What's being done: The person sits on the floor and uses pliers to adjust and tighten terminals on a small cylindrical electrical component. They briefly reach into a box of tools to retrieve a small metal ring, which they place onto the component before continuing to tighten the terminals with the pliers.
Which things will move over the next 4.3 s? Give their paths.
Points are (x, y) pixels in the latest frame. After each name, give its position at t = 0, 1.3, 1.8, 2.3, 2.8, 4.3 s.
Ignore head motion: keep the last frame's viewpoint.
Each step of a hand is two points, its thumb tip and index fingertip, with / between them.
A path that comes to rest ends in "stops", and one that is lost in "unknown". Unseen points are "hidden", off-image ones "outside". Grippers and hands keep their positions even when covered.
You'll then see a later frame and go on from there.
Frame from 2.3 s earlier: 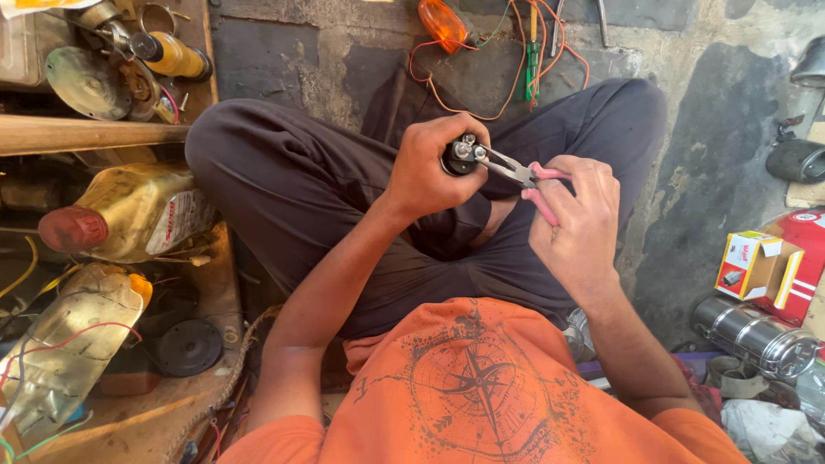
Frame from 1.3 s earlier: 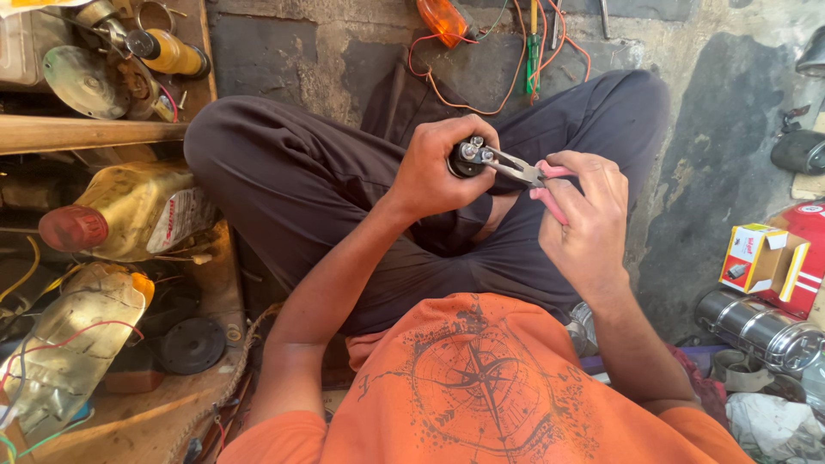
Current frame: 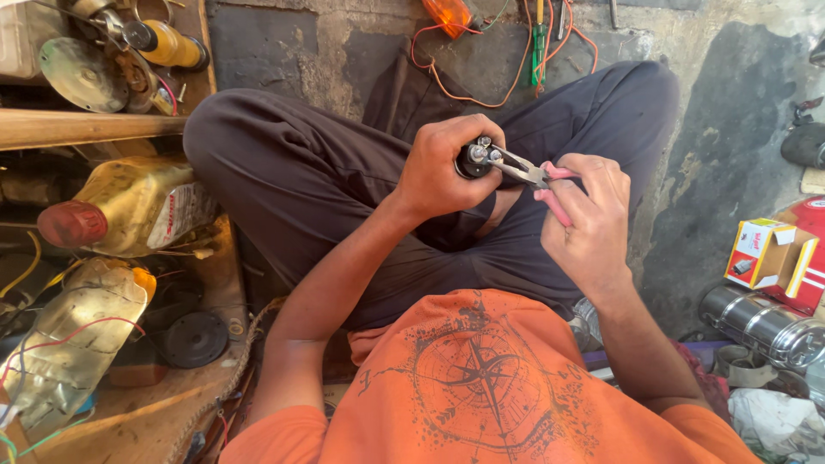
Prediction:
black cylindrical electrical component: (476, 159) (472, 161) (473, 152) (473, 174) (522, 75) (470, 97)
pink-handled pliers: (539, 178) (540, 182) (544, 167) (539, 184) (579, 115) (541, 138)
left hand: (493, 167)/(491, 148) (494, 173)/(491, 154) (497, 173)/(497, 156) (486, 215)/(497, 198) (549, 84)/(546, 54) (477, 142)/(489, 122)
right hand: (549, 196)/(544, 188) (544, 192)/(549, 185) (551, 180)/(554, 166) (543, 194)/(554, 184) (581, 132)/(579, 124) (538, 150)/(547, 148)

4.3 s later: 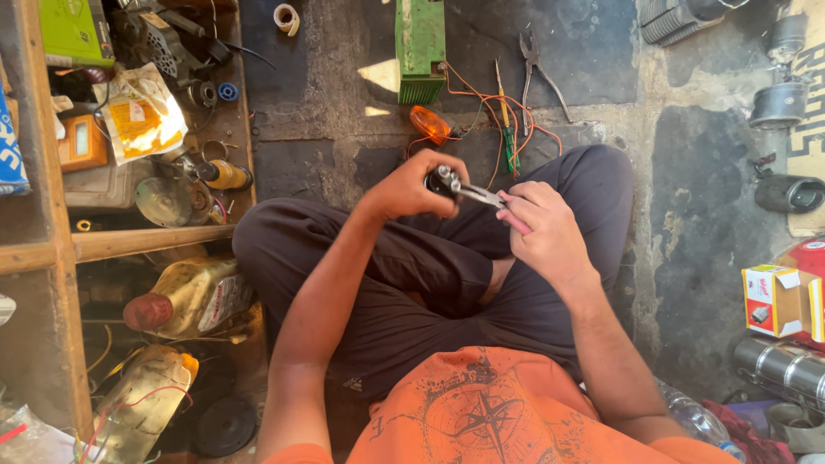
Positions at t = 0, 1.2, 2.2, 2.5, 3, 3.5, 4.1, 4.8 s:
left hand: (453, 214)/(461, 198) (473, 198)/(470, 183) (465, 173)/(460, 159) (469, 187)/(463, 172) (469, 215)/(475, 203) (473, 182)/(468, 164) stops
right hand: (502, 213)/(507, 211) (516, 222)/(508, 212) (497, 236)/(486, 221) (500, 226)/(499, 223) (514, 228)/(508, 218) (503, 229)/(501, 213) (500, 240)/(489, 222) (494, 230)/(490, 224)

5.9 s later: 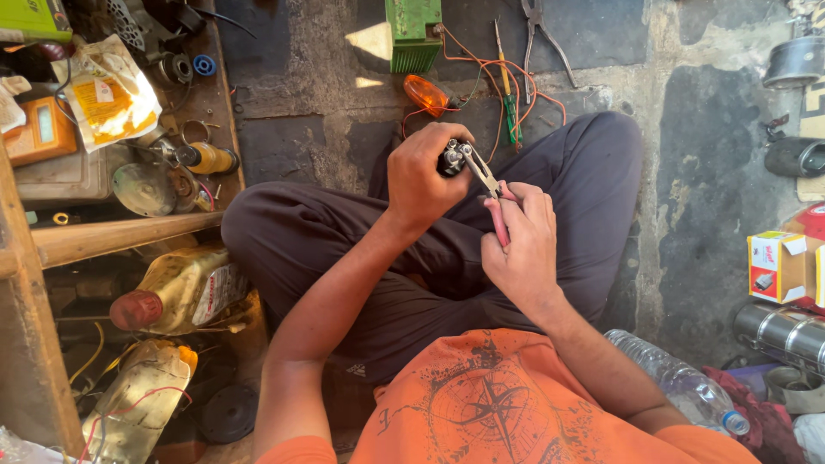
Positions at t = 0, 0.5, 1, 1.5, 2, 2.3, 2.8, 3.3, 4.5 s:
black cylindrical electrical component: (452, 157) (448, 180) (443, 148) (466, 179) (469, 179) stops
pink-handled pliers: (494, 191) (508, 200) (556, 241) (537, 219) (528, 211) (529, 211) (532, 204) (530, 191) (529, 205)
left hand: (470, 156)/(465, 138) (461, 208)/(470, 195) (473, 166)/(451, 134) (472, 179)/(477, 162) (466, 171)/(482, 160) (473, 168)/(483, 161) (474, 168)/(484, 158) (467, 166)/(480, 154) (474, 164)/(482, 154)
right hand: (498, 230)/(491, 199) (511, 209)/(516, 205) (571, 282)/(562, 277) (561, 256)/(530, 249) (572, 252)/(540, 251) (574, 248)/(548, 248) (558, 246)/(552, 241) (544, 208)/(548, 191) (552, 251)/(543, 240)

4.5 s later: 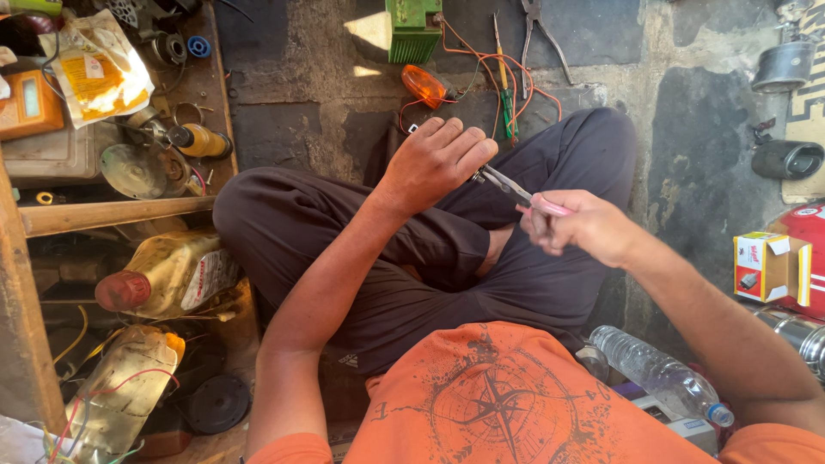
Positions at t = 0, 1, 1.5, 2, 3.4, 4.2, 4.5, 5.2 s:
pink-handled pliers: (528, 200) (516, 207) (515, 207) (526, 201) (477, 229) stops
left hand: (477, 156)/(485, 146) (472, 155)/(479, 147) (473, 156)/(483, 143) (477, 158)/(488, 147) (493, 182)/(493, 139) (489, 185)/(494, 135) stops
right hand: (550, 245)/(542, 234) (552, 246)/(515, 239) (558, 244)/(518, 237) (539, 238)/(536, 236) (493, 176)/(502, 161) (495, 175)/(497, 159) (492, 174)/(498, 152) (492, 175)/(495, 158)

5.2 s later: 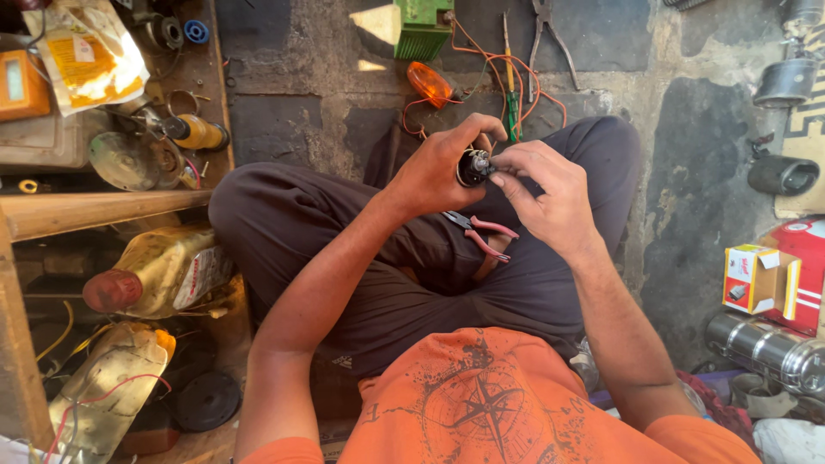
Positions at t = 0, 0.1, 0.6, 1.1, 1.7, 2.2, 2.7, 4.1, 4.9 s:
small metal nut: hidden hidden hidden hidden (490, 182) (487, 184) (488, 182) (516, 182) (551, 200)
left hand: (485, 187)/(499, 135) (485, 187)/(499, 135) (486, 185)/(499, 134) (484, 184)/(497, 125) (485, 195)/(509, 139) (482, 193)/(511, 134) (482, 194)/(509, 134) (479, 192)/(511, 124) (482, 186)/(492, 101)
right hand: (494, 177)/(498, 160) (496, 177)/(498, 160) (497, 177)/(500, 159) (527, 177)/(526, 154) (496, 191)/(504, 174) (495, 190)/(502, 177) (497, 191)/(502, 177) (521, 189)/(527, 175) (563, 203)/(554, 191)

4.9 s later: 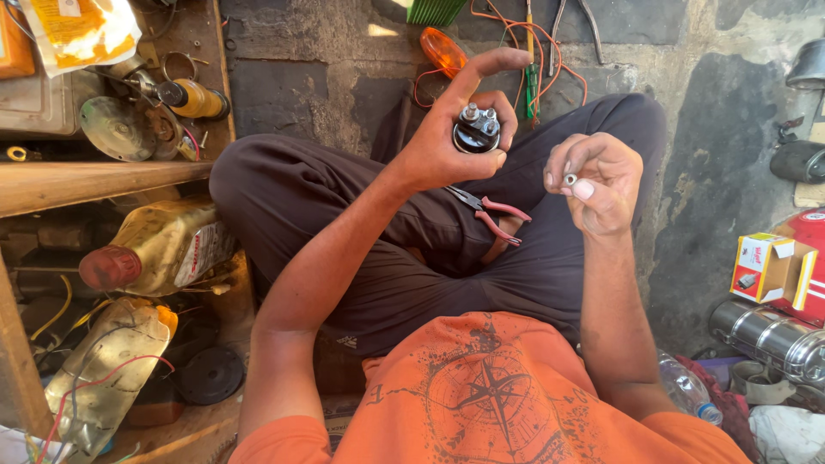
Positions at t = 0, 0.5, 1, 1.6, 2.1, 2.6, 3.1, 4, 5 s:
black cylindrical electrical component: (476, 130) (492, 143) (491, 143) (508, 101) (478, 74) (481, 74) (435, 65) (447, 123) (447, 123)
small metal nut: (570, 179) (526, 155) hidden hidden hidden hidden hidden hidden hidden
left hand: (498, 161)/(516, 66) (499, 162)/(531, 75) (492, 161)/(527, 80) (536, 116)/(551, 42) (495, 96)/(506, 10) (488, 95)/outside (457, 63)/(418, 20) outside outside
right hand: (582, 183)/(573, 170) (530, 164)/(541, 152) (515, 157)/(524, 147) (535, 107)/(538, 93) (506, 83)/(506, 67) (499, 95)/(497, 77) (436, 80)/(443, 64) (456, 100)/(462, 99) (422, 188)/(420, 194)

